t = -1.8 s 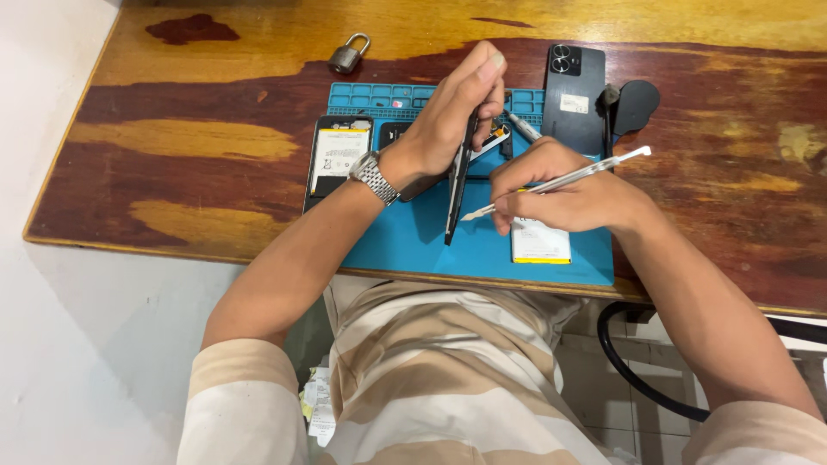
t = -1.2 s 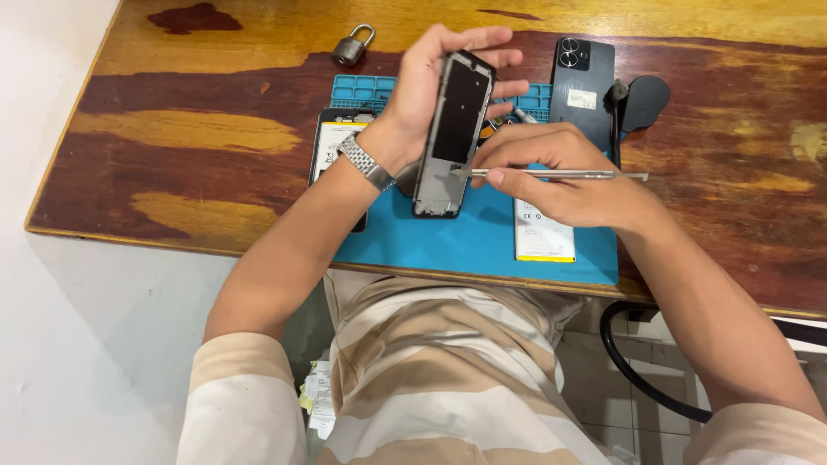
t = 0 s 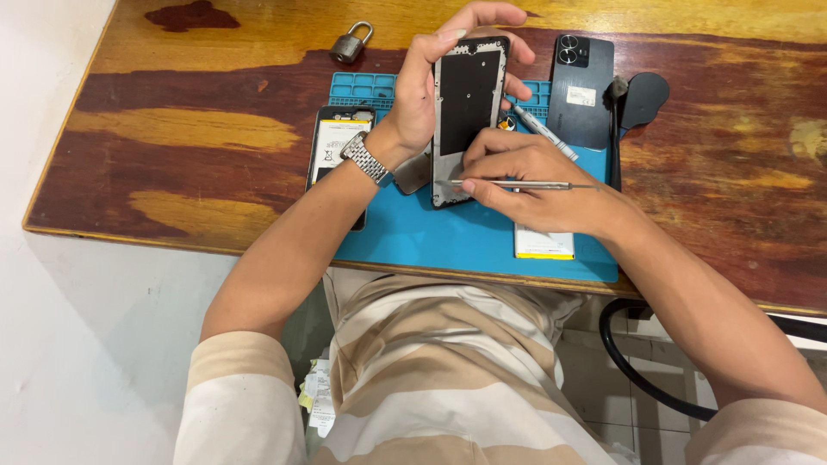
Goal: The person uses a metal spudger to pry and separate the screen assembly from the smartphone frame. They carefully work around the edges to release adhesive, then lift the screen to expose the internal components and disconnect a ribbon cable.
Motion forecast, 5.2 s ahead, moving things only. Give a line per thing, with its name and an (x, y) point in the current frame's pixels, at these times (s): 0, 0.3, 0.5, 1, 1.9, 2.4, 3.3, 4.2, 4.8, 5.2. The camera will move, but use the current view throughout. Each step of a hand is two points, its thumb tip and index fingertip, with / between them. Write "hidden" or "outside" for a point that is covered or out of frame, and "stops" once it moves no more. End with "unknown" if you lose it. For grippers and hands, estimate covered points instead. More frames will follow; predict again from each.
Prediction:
silver metal spudger: (525, 185) (523, 184) (523, 185) (519, 186) (512, 187) (513, 189) (504, 198) (515, 193) (506, 195) (508, 196)
left hand: (448, 36)/(512, 26) (449, 38)/(512, 25) (448, 38)/(510, 26) (448, 39)/(509, 27) (449, 36)/(509, 29) (450, 34)/(513, 33) (456, 31)/(511, 52) stops
right hand: (466, 192)/(463, 190) (468, 191)/(465, 191) (468, 193)/(464, 190) (467, 195)/(465, 194) (463, 197)/(459, 191) (460, 200)/(458, 199) (454, 212)/(461, 214) (469, 212)/(492, 214) (456, 213)/(461, 209) (457, 215)/(484, 217)

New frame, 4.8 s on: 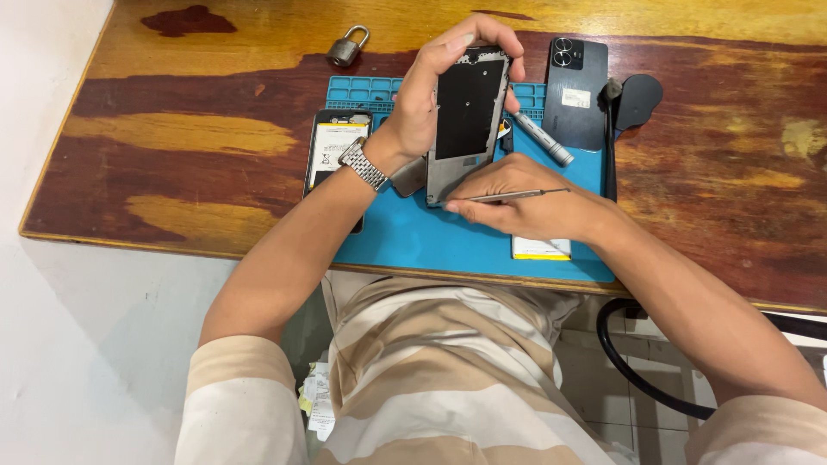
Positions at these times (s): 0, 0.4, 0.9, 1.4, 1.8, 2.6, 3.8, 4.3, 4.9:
silver metal spudger: (503, 196) (505, 198) (505, 197) (503, 199) (508, 203) (517, 196) (521, 193) (518, 179) (588, 136)
left hand: (455, 42)/(511, 57) (458, 42)/(513, 56) (458, 40)/(514, 54) (456, 39)/(511, 52) (458, 40)/(514, 52) (470, 50)/(514, 60) (467, 44)/(516, 60) (462, 43)/(518, 54) (439, 23)/(526, 43)
right hand: (453, 215)/(458, 211) (454, 217)/(481, 218) (456, 216)/(457, 214) (457, 216)/(456, 214) (455, 214)/(486, 218) (470, 207)/(477, 230) (461, 203)/(468, 226) (467, 177)/(457, 196) (543, 93)/(534, 113)

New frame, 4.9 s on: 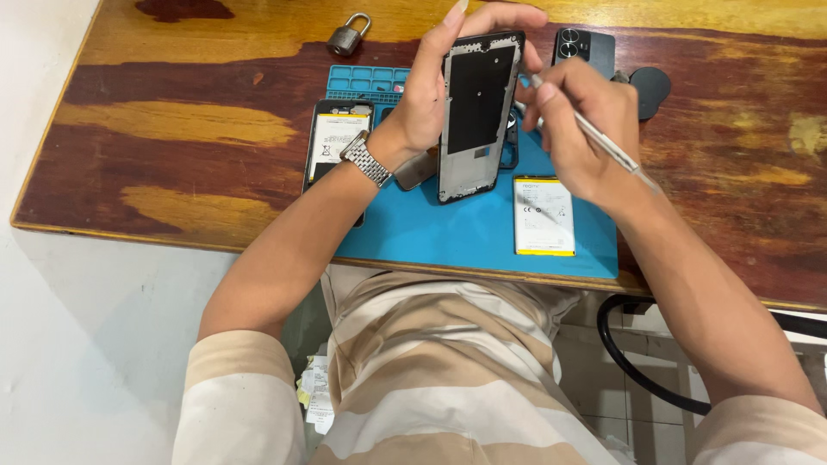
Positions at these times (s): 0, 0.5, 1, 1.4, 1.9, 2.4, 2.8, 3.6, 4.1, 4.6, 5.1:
silver metal spudger: (592, 130) (594, 120) (594, 119) (595, 120) (596, 119) (598, 110) (599, 105) (603, 120) (589, 129) (633, 124) (607, 126)
left hand: (443, 11)/(531, 33) (487, 53)/(540, 31) (493, 51)/(539, 34) (493, 51)/(540, 31) (492, 52)/(536, 33) (491, 54)/(537, 36) (492, 57)/(538, 40) (491, 57)/(538, 32) (494, 54)/(536, 42) (494, 45)/(538, 29) (496, 43)/(539, 28)
right hand: (547, 85)/(538, 106) (556, 77)/(544, 100) (556, 75)/(544, 100) (552, 76)/(543, 101) (555, 75)/(547, 102) (552, 62)/(546, 79) (553, 62)/(543, 61) (556, 74)/(549, 97) (535, 94)/(535, 114) (579, 90)/(554, 120) (561, 94)/(545, 120)

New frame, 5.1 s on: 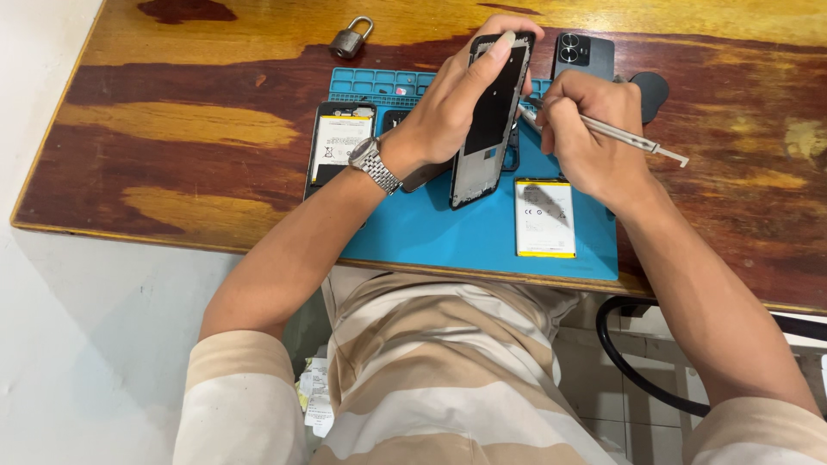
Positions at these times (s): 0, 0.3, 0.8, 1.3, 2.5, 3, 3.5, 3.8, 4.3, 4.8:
black and silver smartphone frame: (488, 120) (488, 121) (483, 119) (475, 117) (470, 118) (473, 137) (474, 148) (476, 152) (484, 160) (490, 132)
silver metal spudger: (606, 129) (608, 130) (575, 142) (565, 148) (528, 156) (597, 139) (580, 146) (576, 144) (596, 116) (526, 171)
left hand: (497, 47)/(540, 33) (499, 46)/(535, 38) (488, 41)/(523, 35) (483, 38)/(500, 37) (483, 43)/(504, 40) (476, 25)/(537, 80) (484, 42)/(526, 111) (489, 44)/(525, 115) (488, 64)/(533, 112) (475, 40)/(557, 77)
right hand: (561, 97)/(545, 124) (561, 100)/(548, 124) (536, 114)/(534, 129) (522, 137)/(531, 171) (497, 170)/(506, 185) (539, 90)/(533, 117) (531, 96)/(534, 99) (529, 94)/(532, 96) (542, 77)/(516, 98) (463, 173)/(450, 192)

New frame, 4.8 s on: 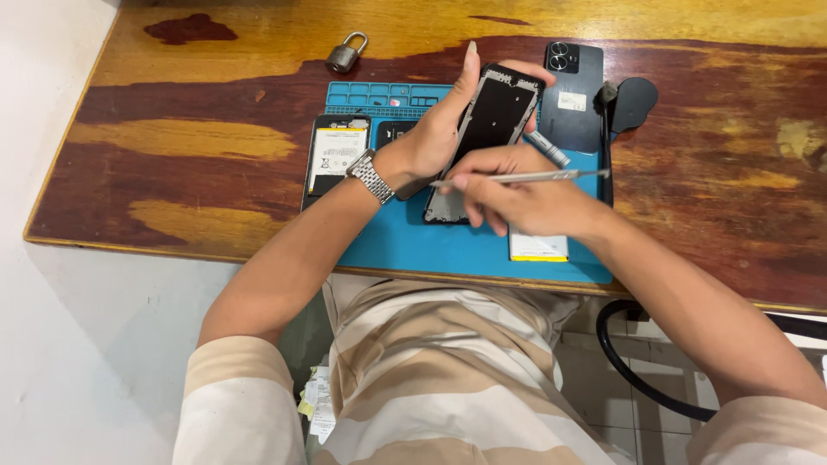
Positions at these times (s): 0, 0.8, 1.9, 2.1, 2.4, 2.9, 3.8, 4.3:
silver metal spudger: (522, 177) (605, 112) (593, 128) (595, 129) (586, 134) stops
left hand: (467, 51)/(550, 85) (461, 41)/(526, 60) (496, 65)/(528, 55) (494, 77)/(527, 49) (493, 86)/(519, 48) (487, 65)/(513, 36) stops
right hand: (460, 180)/(448, 199) (555, 66)/(537, 72) (544, 75)/(528, 82) (547, 74)/(533, 78) (535, 83)/(523, 85) (520, 96)/(516, 111) (529, 91)/(518, 97) (526, 92)/(515, 98)

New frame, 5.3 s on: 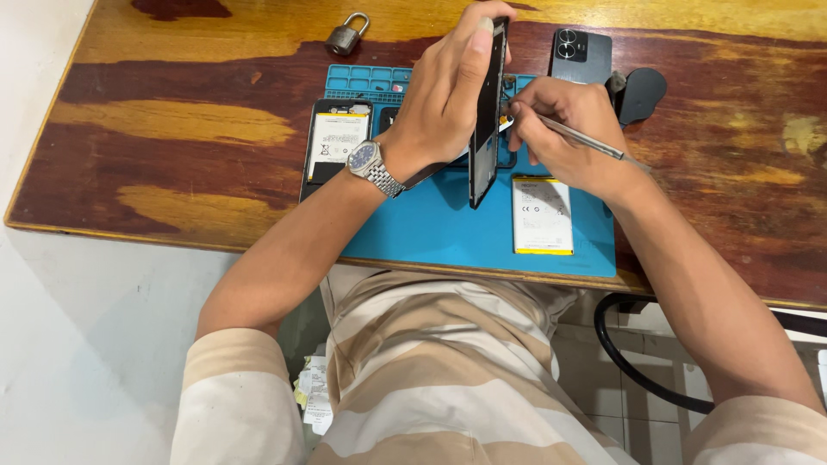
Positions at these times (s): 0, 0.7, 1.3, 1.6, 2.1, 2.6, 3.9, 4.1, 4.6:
silver metal spudger: (575, 136) (577, 136) (572, 142) (572, 143) (566, 153) (554, 155) (564, 156) (600, 129) (611, 119)
left hand: (478, 37)/(512, 11) (470, 34)/(508, 13) (465, 28)/(504, 19) (465, 25)/(502, 16) (471, 25)/(500, 15) (475, 33)/(503, 15) (472, 44)/(488, 20) (462, 38)/(501, 22) (443, 10)/(517, 11)
right hand: (514, 108)/(515, 123) (521, 114)/(516, 134) (516, 126)/(514, 148) (515, 135)/(514, 152) (514, 165)/(530, 183) (504, 172)/(508, 187) (504, 208)/(512, 232) (518, 175)/(529, 198) (524, 160)/(532, 170)

